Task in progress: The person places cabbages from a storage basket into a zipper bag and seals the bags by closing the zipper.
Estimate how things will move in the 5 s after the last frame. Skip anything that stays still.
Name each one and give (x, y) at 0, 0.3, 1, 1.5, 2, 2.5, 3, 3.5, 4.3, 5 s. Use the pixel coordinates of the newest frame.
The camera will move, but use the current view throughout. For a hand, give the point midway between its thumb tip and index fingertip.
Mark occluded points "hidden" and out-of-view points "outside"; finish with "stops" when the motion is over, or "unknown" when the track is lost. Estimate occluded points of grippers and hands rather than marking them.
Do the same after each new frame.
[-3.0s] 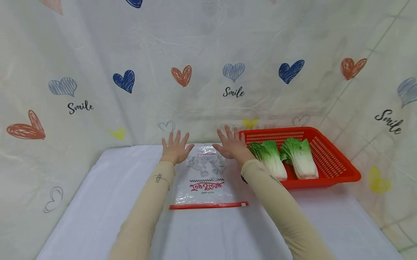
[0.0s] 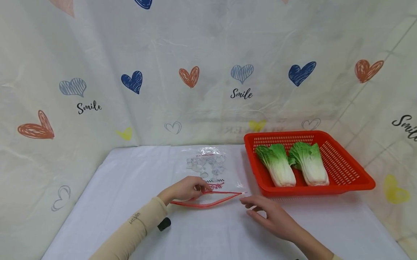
clear zipper bag with red seal: (208, 176) (202, 168) (199, 164) (206, 166) (212, 158) (210, 163) (210, 163) (211, 155) stops
left hand: (212, 193) (208, 181) (216, 172) (215, 164) (208, 143) (213, 153) (213, 153) (209, 134) (212, 143) (207, 141)
right hand: (249, 209) (245, 202) (234, 176) (231, 166) (238, 162) (234, 158) (235, 157) (237, 156) stops

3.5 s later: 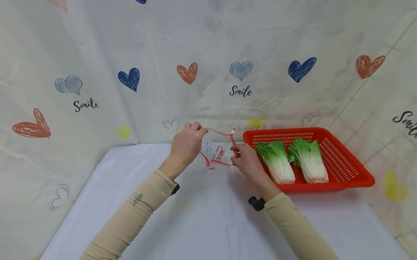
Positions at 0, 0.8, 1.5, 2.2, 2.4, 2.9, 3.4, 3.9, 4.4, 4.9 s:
left hand: (208, 132) (210, 141) (206, 139) (211, 141) (210, 140) (213, 144) (215, 145) stops
right hand: (236, 154) (238, 152) (235, 152) (238, 152) (238, 154) (256, 136) (284, 134) (282, 151) (285, 155) (285, 158)

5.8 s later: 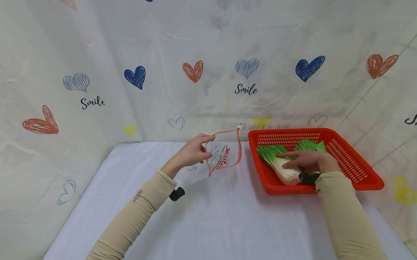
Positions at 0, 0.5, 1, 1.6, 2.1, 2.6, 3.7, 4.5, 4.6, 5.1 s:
clear zipper bag with red seal: (215, 155) (214, 154) (211, 152) (209, 154) (207, 156) (204, 157) (210, 154) (209, 158) (212, 159) (217, 159)
green and white cabbage: (281, 164) (283, 158) (277, 145) (251, 142) (243, 140) (240, 155) (225, 157) (217, 162) (217, 161) (218, 155)
right hand: (286, 162) (290, 155) (291, 143) (271, 138) (262, 136) (251, 151) (234, 152) (231, 162) (229, 160) (226, 152)

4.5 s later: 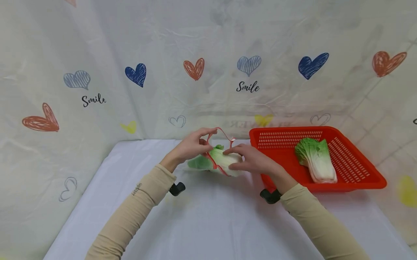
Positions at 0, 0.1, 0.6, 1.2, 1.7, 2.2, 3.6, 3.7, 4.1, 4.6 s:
clear zipper bag with red seal: (210, 156) (214, 157) (218, 158) (217, 154) (217, 154) (216, 156) (222, 141) (221, 138) (216, 129) (220, 130)
green and white cabbage: (218, 160) (218, 159) (219, 154) (219, 151) (219, 154) (218, 156) (219, 146) (219, 146) (216, 136) (222, 141)
left hand: (221, 140) (224, 144) (228, 148) (225, 142) (221, 138) (222, 139) (212, 143) (210, 135) (190, 100) (191, 98)
right hand: (232, 161) (230, 159) (227, 150) (227, 152) (246, 140) (239, 145) (254, 123) (254, 123) (259, 116) (262, 109)

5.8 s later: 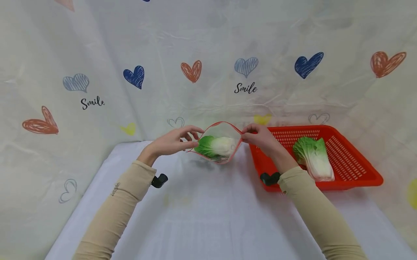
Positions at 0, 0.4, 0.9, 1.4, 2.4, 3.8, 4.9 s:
clear zipper bag with red seal: (217, 143) (216, 144) (218, 146) (220, 146) (220, 156) stops
green and white cabbage: (315, 159) (315, 159) (315, 159) (315, 159) (315, 159) (309, 147) (258, 145)
left hand: (207, 139) (216, 135) (214, 134) (217, 133) (217, 140) (217, 139) (216, 135)
right hand: (248, 134) (249, 136) (252, 135) (256, 135) (321, 133) (317, 133) (267, 135)

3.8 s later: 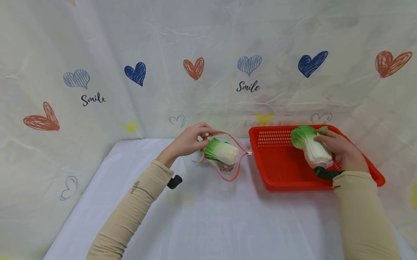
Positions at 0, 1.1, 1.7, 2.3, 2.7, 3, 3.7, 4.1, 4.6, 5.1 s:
clear zipper bag with red seal: (222, 155) (221, 154) (211, 152) (213, 153) (216, 153) (216, 153) (216, 156) (215, 157) (214, 157) (209, 160)
green and white cabbage: (221, 152) (221, 151) (201, 151) hidden hidden hidden hidden hidden hidden hidden
green and white cabbage: (313, 147) (264, 144) (238, 159) (238, 156) (236, 158) (236, 159) (227, 160) (224, 159) (222, 157) (209, 154)
left hand: (219, 137) (218, 134) (219, 134) (215, 138) (222, 137) (220, 137) (228, 140) (220, 135) (221, 137) (226, 146)
right hand: (320, 133) (270, 134) (243, 151) (241, 148) (232, 155) (230, 160) (219, 156) (221, 161) (232, 166) (216, 154)

